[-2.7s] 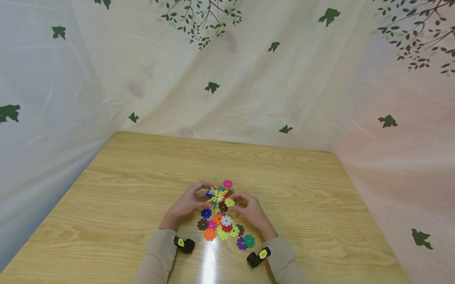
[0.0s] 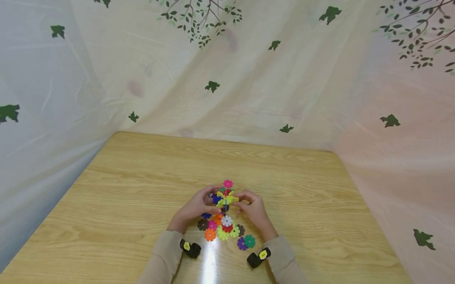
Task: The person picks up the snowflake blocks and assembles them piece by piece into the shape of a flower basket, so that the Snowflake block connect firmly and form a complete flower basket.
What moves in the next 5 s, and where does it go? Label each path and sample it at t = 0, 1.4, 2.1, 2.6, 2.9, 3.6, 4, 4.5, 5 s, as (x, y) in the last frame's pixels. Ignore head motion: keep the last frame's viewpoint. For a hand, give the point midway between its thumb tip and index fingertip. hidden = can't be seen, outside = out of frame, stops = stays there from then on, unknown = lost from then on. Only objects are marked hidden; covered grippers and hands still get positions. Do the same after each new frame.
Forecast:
snowflake block flower basket assembly: (225, 200) (216, 194) (222, 197) stops
white snowflake block: (227, 221) (230, 219) (233, 202) stops
left hand: (224, 198) (214, 193) (223, 197) stops
right hand: (234, 199) (229, 217) (236, 201) stops

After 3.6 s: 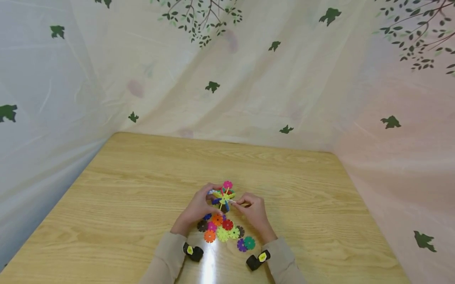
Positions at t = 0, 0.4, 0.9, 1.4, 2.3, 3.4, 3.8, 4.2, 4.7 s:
snowflake block flower basket assembly: (223, 198) (222, 198) (222, 198) (222, 197) (223, 198) (223, 196) (222, 196) (214, 192) (211, 192)
white snowflake block: (232, 202) (232, 202) (232, 203) (233, 201) (233, 200) (233, 197) (232, 196) (222, 191) (219, 189)
left hand: (224, 199) (225, 200) (225, 200) (225, 199) (225, 198) (224, 194) (224, 196) (214, 191) (210, 190)
right hand: (234, 204) (234, 205) (234, 205) (235, 203) (235, 204) (236, 198) (235, 197) (236, 194) (229, 193)

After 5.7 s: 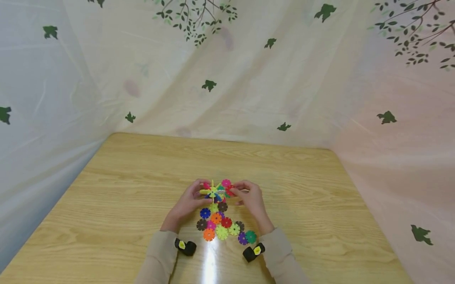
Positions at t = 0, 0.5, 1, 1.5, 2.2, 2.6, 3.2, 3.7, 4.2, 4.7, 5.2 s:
snowflake block flower basket assembly: (214, 192) (216, 192) (217, 192) (218, 192) (221, 203) (216, 197) (212, 194) (212, 194) (213, 194) (215, 194) (219, 197)
red snowflake block: (230, 190) (230, 191) (231, 192) (231, 190) (230, 192) (223, 186) (216, 183) (216, 183) (218, 183) stops
left hand: (213, 192) (216, 192) (217, 192) (217, 190) (223, 200) (218, 198) (212, 195) (213, 196) (214, 195) (217, 195) (219, 194)

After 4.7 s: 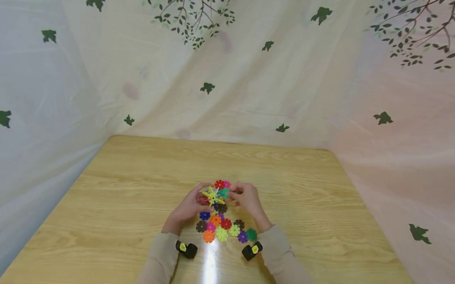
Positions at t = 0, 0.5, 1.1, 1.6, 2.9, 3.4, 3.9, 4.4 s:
snowflake block flower basket assembly: (214, 196) (218, 198) (220, 203) (215, 196) (206, 192) (210, 194) (212, 196) (213, 196)
white snowflake block: (218, 190) (218, 191) (217, 197) (211, 192) (202, 187) (206, 189) (209, 192) (210, 190)
red snowflake block: (220, 185) (219, 186) (215, 191) (209, 186) (200, 182) (203, 183) (207, 185) (209, 185)
green snowflake block: (225, 193) (226, 191) (226, 191) (220, 187) (210, 181) (215, 183) (217, 187) (219, 185)
brown snowflake block: (222, 208) (222, 208) (222, 208) (222, 208) (225, 200) (223, 189) (226, 192) (227, 192)
left hand: (216, 197) (218, 195) (220, 199) (214, 195) (206, 191) (205, 192) (208, 194) (211, 193)

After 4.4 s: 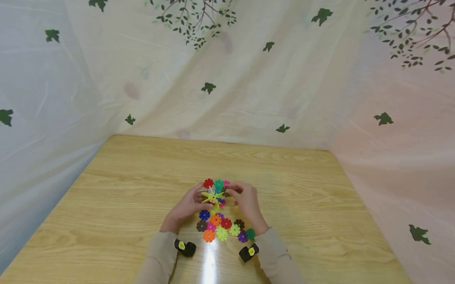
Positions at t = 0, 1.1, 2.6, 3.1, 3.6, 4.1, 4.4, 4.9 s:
snowflake block flower basket assembly: (213, 195) (205, 192) (213, 198) (215, 198) (215, 199) (219, 204) (217, 204) (209, 197)
white snowflake block: (210, 189) (197, 191) (206, 196) (208, 196) (209, 198) hidden hidden hidden
red snowflake block: (208, 184) (192, 188) (201, 192) (204, 193) (205, 195) (206, 206) (205, 206) (197, 202)
green snowflake block: (219, 185) (202, 183) (210, 186) (214, 187) (213, 188) (211, 195) (209, 195) (201, 192)
brown snowflake block: (226, 192) (212, 183) (220, 188) (223, 189) (222, 189) (220, 191) (218, 191) (209, 186)
red snowflake block: (226, 223) (226, 223) (229, 195) (229, 196) (230, 195) (231, 195) (229, 194) (219, 188)
left hand: (210, 192) (205, 194) (212, 198) (215, 198) (218, 199) (218, 201) (218, 201) (210, 197)
right hand: (227, 189) (229, 198) (230, 193) (230, 195) (230, 193) (231, 191) (232, 191) (236, 230)

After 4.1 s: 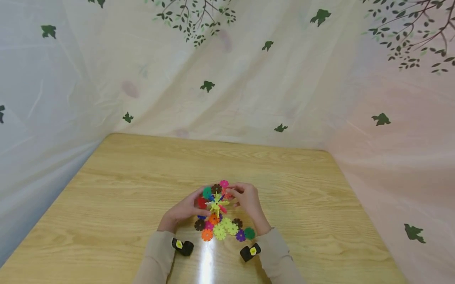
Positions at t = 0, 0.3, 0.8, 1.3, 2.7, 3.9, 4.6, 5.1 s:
snowflake block flower basket assembly: (215, 201) (213, 201) (206, 194) (207, 195) (210, 197) (213, 196) (216, 199) (214, 203)
red snowflake block: (202, 203) (201, 203) (194, 199) (194, 199) (198, 201) (199, 201) (207, 209) (204, 214)
green snowflake block: (207, 192) (206, 192) (198, 189) (199, 189) (204, 191) (204, 190) (205, 198) (202, 202)
brown snowflake block: (216, 189) (214, 188) (206, 183) (207, 184) (212, 186) (211, 183) (210, 189) (206, 192)
red snowflake block: (227, 192) (225, 192) (216, 186) (217, 186) (222, 189) (222, 185) (219, 186) (215, 189)
yellow snowflake block: (233, 229) (233, 229) (231, 229) (234, 211) (226, 198) (227, 192) (227, 191) (224, 193)
left hand: (215, 198) (214, 198) (206, 194) (207, 194) (212, 199) (211, 195) (213, 198) (213, 201)
right hand: (227, 188) (228, 189) (231, 227) (236, 208) (228, 197) (229, 191) (232, 187) (227, 189)

